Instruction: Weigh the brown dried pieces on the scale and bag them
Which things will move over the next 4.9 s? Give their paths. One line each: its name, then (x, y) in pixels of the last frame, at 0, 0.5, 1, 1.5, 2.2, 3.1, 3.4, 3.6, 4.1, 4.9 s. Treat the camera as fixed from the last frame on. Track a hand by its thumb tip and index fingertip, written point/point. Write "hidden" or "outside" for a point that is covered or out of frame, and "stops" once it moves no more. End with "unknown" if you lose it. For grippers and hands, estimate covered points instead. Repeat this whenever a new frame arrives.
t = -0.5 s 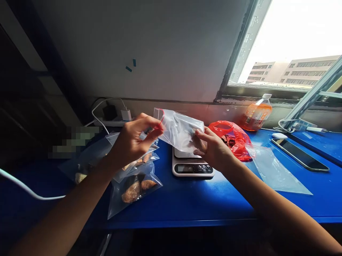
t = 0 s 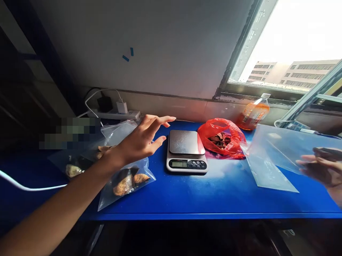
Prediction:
clear zip bag with red seal: (283, 149) (243, 114) (241, 110) (274, 91) (200, 126) (186, 122) (178, 120) (166, 100) (178, 144) (172, 144)
left hand: (164, 137)/(174, 119) (158, 135)/(167, 115) (159, 137)/(170, 117) (164, 140)/(174, 129) (170, 136)/(167, 123) (159, 124)/(155, 120) (147, 115)/(141, 104) (135, 102)/(124, 90) (163, 138)/(172, 135) (168, 136)/(171, 142)
right hand: (316, 155)/(317, 148) (247, 110)/(245, 108) (245, 96)/(247, 99) (322, 76)/(294, 86) (222, 122)/(222, 119) (210, 132)/(219, 125) (203, 138)/(207, 127) (191, 144)/(194, 133) (179, 145)/(176, 133) (180, 137)/(174, 137)

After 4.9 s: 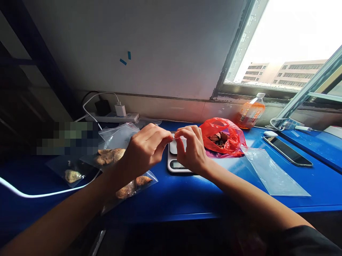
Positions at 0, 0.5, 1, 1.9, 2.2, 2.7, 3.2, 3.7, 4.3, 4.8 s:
clear zip bag with red seal: (174, 145) (178, 141) (151, 135) (172, 124) (144, 120) (134, 128) (141, 132) (142, 132) (228, 132) (268, 168)
left hand: (170, 137)/(173, 143) (161, 131)/(165, 135) (144, 124)/(142, 119) (158, 131)/(158, 134) (132, 117)/(134, 116) (122, 119)/(119, 113) (135, 134)/(129, 123) (132, 132)/(129, 123) (184, 152)/(195, 134) (148, 138)/(146, 132)
right hand: (181, 138)/(175, 137) (189, 129)/(185, 128) (207, 122)/(202, 120) (190, 128)/(188, 130) (212, 117)/(209, 117) (221, 116)/(219, 118) (207, 136)/(204, 137) (198, 146)/(195, 146) (239, 126)/(241, 114) (269, 161)/(267, 158)

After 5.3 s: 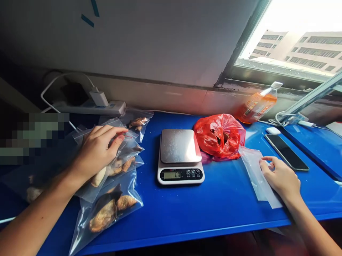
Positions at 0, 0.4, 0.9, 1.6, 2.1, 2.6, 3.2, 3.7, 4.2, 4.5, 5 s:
clear zip bag with red seal: (261, 176) (259, 176) (260, 174) (281, 194) stops
clear zip bag with red seal: (100, 169) (100, 169) (99, 167) (141, 179) (133, 214) (137, 198) (181, 168) (271, 144) (261, 138) (258, 136) (255, 106)
red plastic bag of dried pieces: (220, 136) (220, 136) (220, 136) (220, 136) (220, 136) (220, 136) (220, 136) (220, 136) (226, 141) (222, 137) (226, 148)
left hand: (124, 135)/(128, 133) (120, 137)/(123, 136) (114, 134)/(117, 137) (155, 150)/(163, 156) (165, 171)/(167, 175) (161, 162)/(163, 163) (145, 85)/(142, 92) (243, 111)/(236, 116) (218, 141)/(219, 143) (213, 108)/(214, 114) (196, 130)/(193, 126)
right hand: (260, 164)/(262, 163) (262, 163)/(262, 162) (265, 162)/(266, 161) (182, 153)/(181, 147) (174, 173)/(178, 169) (164, 184)/(172, 188) (198, 183)/(190, 149) (264, 156)/(251, 143) unknown

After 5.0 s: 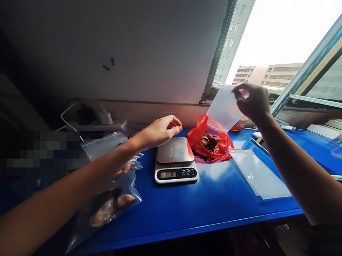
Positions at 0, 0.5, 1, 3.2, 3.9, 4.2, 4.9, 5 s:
clear zip bag with red seal: (226, 109) (204, 122) (171, 137) (150, 152) (176, 178) (160, 205) (172, 212) (176, 207)
left hand: (183, 129)/(182, 128) (163, 147)/(164, 139) (148, 137)/(151, 141) (135, 135)/(126, 140) (153, 149)/(151, 153) (154, 157)/(154, 161) (160, 164)/(160, 169) (160, 163)/(160, 169)
right hand: (236, 94)/(232, 95) (224, 113)/(220, 114) (195, 137)/(195, 139) (185, 129)/(183, 127) (179, 149)/(181, 150) (177, 157)/(178, 142) (170, 165)/(162, 160) (170, 164)/(163, 158)

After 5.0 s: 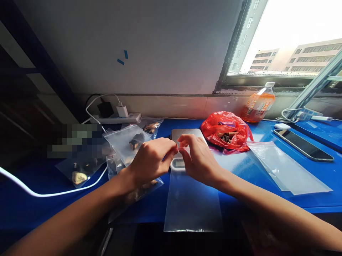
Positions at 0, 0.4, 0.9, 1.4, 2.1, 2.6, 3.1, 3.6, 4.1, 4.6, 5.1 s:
clear zip bag with red seal: (192, 191) (193, 174) (180, 157) (184, 165) (187, 160) (175, 137) (180, 131) (179, 134) (180, 134) (181, 135) (190, 125)
left hand: (175, 150)/(175, 156) (170, 145)/(170, 150) (158, 133)/(158, 136) (164, 136)/(162, 139) (166, 135)/(165, 138) (174, 139)/(169, 140) (178, 149)/(174, 144) (176, 142)/(172, 143) (177, 143)/(171, 145) (178, 144)/(172, 146) (179, 149)/(176, 148)
right hand: (185, 151)/(178, 145) (196, 139)/(195, 129) (216, 120)/(222, 114) (198, 132)/(192, 138) (200, 129)/(202, 133) (188, 141)/(188, 140) (188, 140)/(190, 136) (187, 146)/(189, 138) (192, 135)/(193, 140) (192, 135)/(198, 142) (208, 126)/(207, 128)

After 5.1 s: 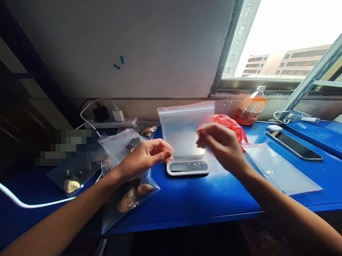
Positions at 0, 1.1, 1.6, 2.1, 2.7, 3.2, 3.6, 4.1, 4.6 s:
clear zip bag with red seal: (186, 132) (286, 166) stops
clear zip bag of dark brown pieces: (122, 146) (122, 146) (122, 146) (122, 146) (132, 157) (156, 154) hidden (152, 174) (153, 181)
red plastic bag of dried pieces: (229, 129) (217, 129) (218, 130) (218, 130) (216, 131) (218, 133) stops
left hand: (176, 154)/(173, 154) (160, 145)/(159, 146) (146, 145)/(145, 141) (143, 145)/(143, 141) (139, 140)/(138, 136) (163, 149)/(170, 149) (163, 151)/(174, 144) (164, 154)/(177, 150) (170, 157)/(171, 157)
right hand: (204, 131)/(203, 133) (228, 144)/(228, 145) unknown

